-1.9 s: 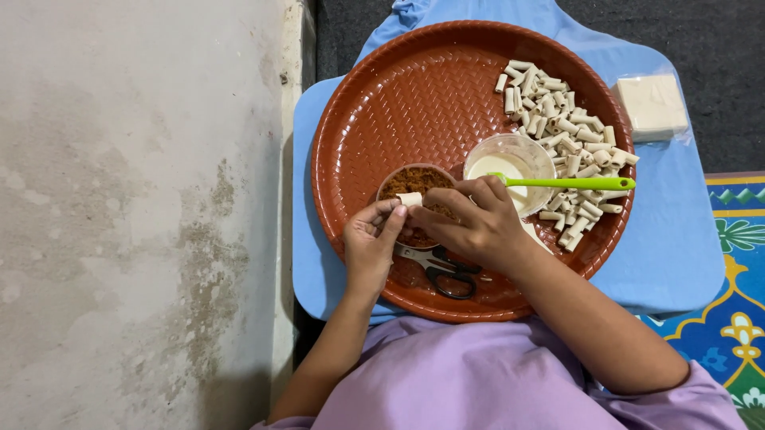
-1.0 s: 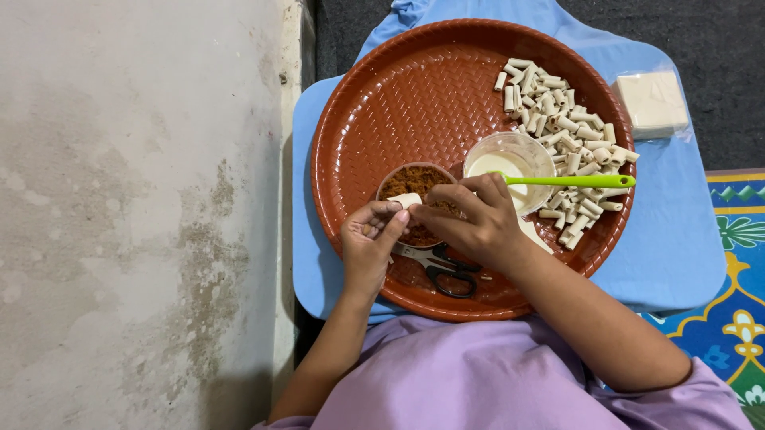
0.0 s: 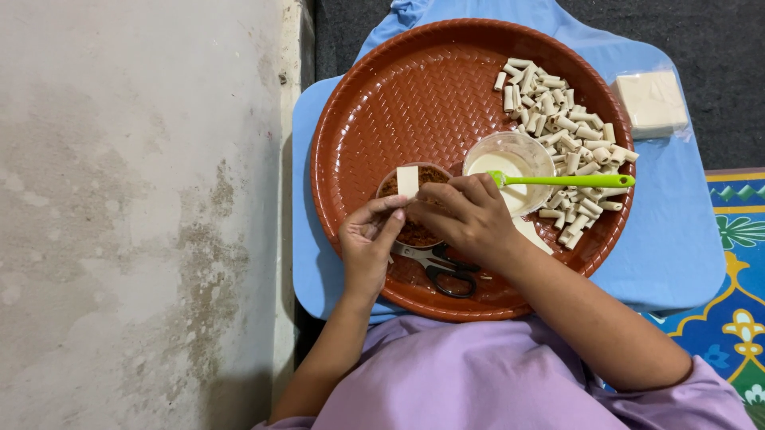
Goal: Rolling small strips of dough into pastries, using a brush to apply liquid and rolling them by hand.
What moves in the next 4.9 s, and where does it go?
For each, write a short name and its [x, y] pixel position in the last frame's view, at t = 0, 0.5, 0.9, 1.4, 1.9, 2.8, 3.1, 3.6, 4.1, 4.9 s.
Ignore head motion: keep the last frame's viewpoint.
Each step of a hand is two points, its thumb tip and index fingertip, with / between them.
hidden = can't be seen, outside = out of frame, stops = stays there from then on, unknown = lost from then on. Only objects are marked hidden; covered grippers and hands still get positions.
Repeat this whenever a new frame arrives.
right hand: [417, 202]/[422, 207] [417, 203]/[419, 203] [417, 205]/[423, 211] [415, 224]/[416, 192] [440, 211]/[426, 205] [422, 212]/[423, 210] [420, 209]/[426, 214] [420, 207]/[426, 210] [421, 213]/[426, 219] [422, 209]/[427, 218]

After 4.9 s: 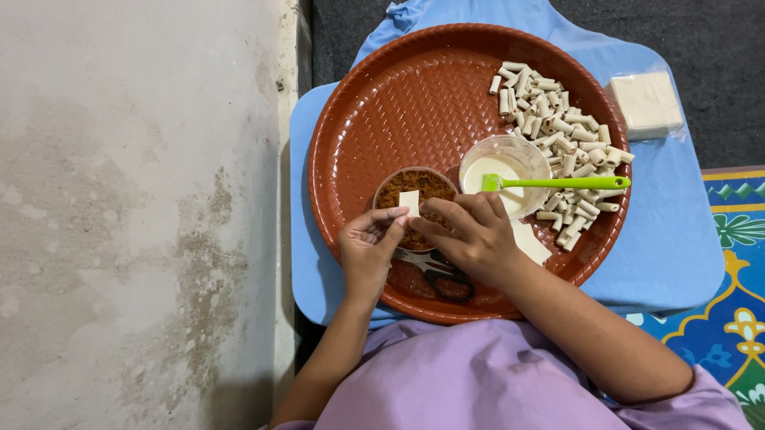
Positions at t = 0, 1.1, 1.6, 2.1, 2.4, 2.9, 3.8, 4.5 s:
dough strip rolled into a small pastry: [409, 204] [412, 206] [426, 224] [410, 211] [405, 210] [410, 209] stops
left hand: [405, 218]/[404, 209] [404, 220]/[376, 190] [421, 230]/[376, 192] [407, 222]/[362, 192] [400, 221]/[365, 193] [404, 217]/[366, 193] [406, 218]/[363, 193] [409, 222]/[370, 199]
right hand: [420, 215]/[425, 224] [415, 220]/[420, 214] [422, 237]/[417, 214] [417, 229]/[419, 220] [417, 218]/[423, 222] [422, 212]/[427, 220] [420, 207]/[424, 216] [540, 165]/[579, 138]

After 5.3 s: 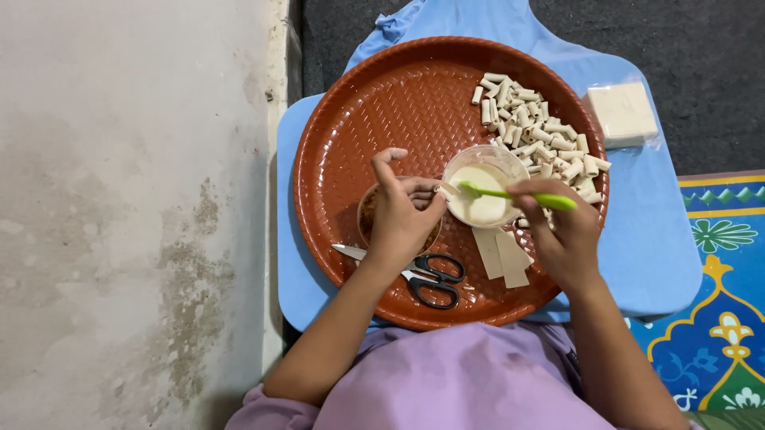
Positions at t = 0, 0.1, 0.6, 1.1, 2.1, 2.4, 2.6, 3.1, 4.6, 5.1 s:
dough strip rolled into a small pastry: [447, 190] [447, 189] [457, 180] [459, 178] [458, 179] [455, 172] [457, 179] [463, 189] [479, 188] [478, 189]
green silicone brush: [518, 196] [537, 207] [543, 223] [542, 220] [559, 196] [541, 184] stops
left hand: [438, 199]/[404, 155] [439, 196]/[407, 150] [454, 187]/[428, 140] [454, 185]/[430, 139] [456, 190]/[432, 143] [454, 179]/[437, 142] [452, 184]/[461, 157] [463, 192]/[466, 161] [475, 191]/[445, 153] [473, 191]/[444, 158]
right hand: [522, 199]/[516, 193] [542, 210]/[539, 207] [555, 242]/[545, 232] [554, 241]/[539, 229] [568, 191]/[584, 181] [554, 181]/[619, 139] [560, 183]/[618, 144] [548, 184]/[595, 157] [481, 191]/[485, 188] [479, 194]/[486, 188]

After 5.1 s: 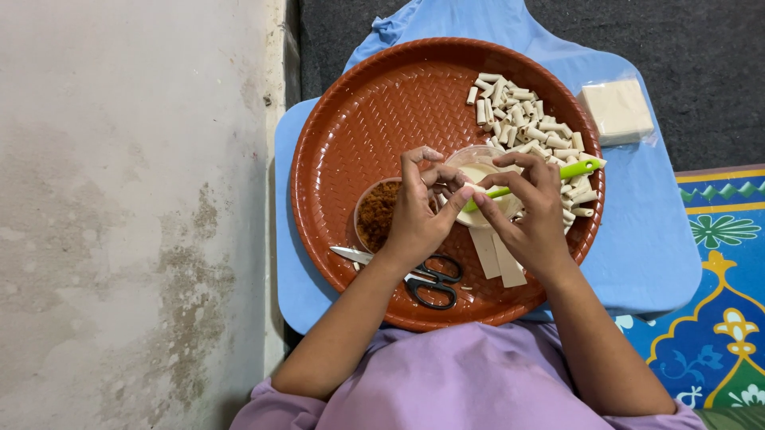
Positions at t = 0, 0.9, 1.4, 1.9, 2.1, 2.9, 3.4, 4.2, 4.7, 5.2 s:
dough strip rolled into a small pastry: [473, 189] [474, 187] [472, 187] [472, 185] [472, 185] [558, 179] hidden hidden hidden hidden
flat dough strip: [509, 263] [509, 263] [509, 263] [509, 263] [509, 263] [509, 263] [509, 263] [509, 263] [485, 249] [356, 197]
left hand: [468, 191]/[438, 158] [470, 190]/[434, 159] [472, 191]/[433, 156] [468, 187]/[430, 152] [464, 185]/[428, 152] [454, 178]/[427, 143] [418, 214]/[412, 198] [444, 249]/[443, 232] [464, 269]/[466, 257] [360, 221]/[364, 216]
right hand: [474, 193]/[482, 188] [478, 187]/[480, 181] [477, 193]/[474, 182] [481, 193]/[492, 169] [477, 198]/[491, 170] [543, 183]/[594, 150] [562, 196]/[642, 143] [519, 254]/[517, 237] [502, 254]/[501, 222] [481, 194]/[485, 169]

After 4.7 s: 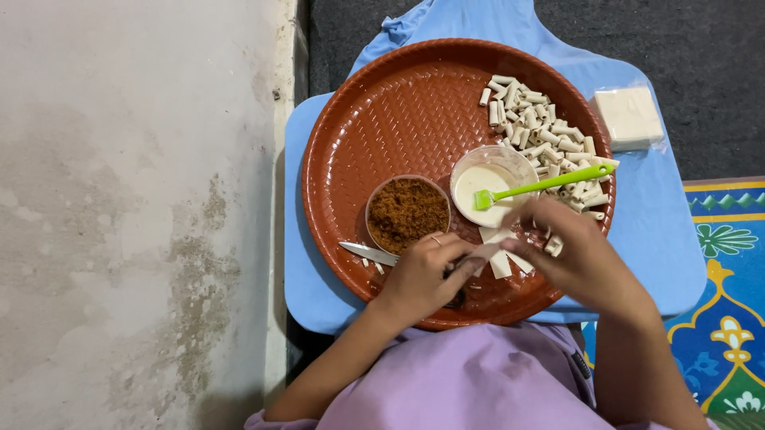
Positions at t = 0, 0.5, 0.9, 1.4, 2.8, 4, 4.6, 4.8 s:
flat dough strip: [495, 246] [368, 192] [359, 194] [361, 194] [368, 193] [384, 200] stops
left hand: [474, 266]/[476, 254] [372, 216]/[375, 211] [363, 211]/[367, 206] [364, 210]/[366, 203] [375, 209]/[369, 200] [386, 215]/[382, 207] stops
right hand: [512, 251]/[512, 219] [493, 191]/[499, 167] [406, 211]/[400, 195] [402, 200]/[406, 197] [418, 197]/[414, 188] [404, 210]/[406, 207] [406, 207]/[411, 202] [409, 209]/[414, 201]

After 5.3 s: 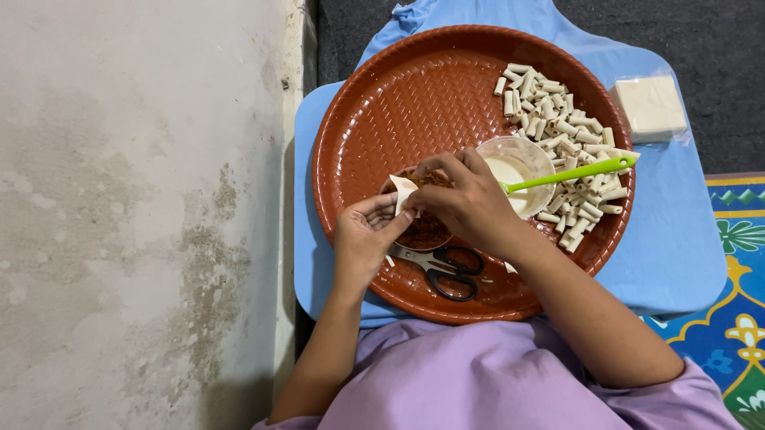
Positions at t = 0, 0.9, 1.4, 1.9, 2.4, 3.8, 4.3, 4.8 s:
flat dough strip: [403, 191] [399, 189] [394, 188] [398, 187] [400, 187] [404, 173] [403, 171] [400, 177]
left hand: [420, 213]/[407, 194] [407, 206]/[398, 193] [402, 202]/[395, 195] [401, 201]/[397, 194] [412, 208]/[403, 199] [408, 195]/[405, 194] [402, 192]/[403, 190] [395, 193]/[398, 193]

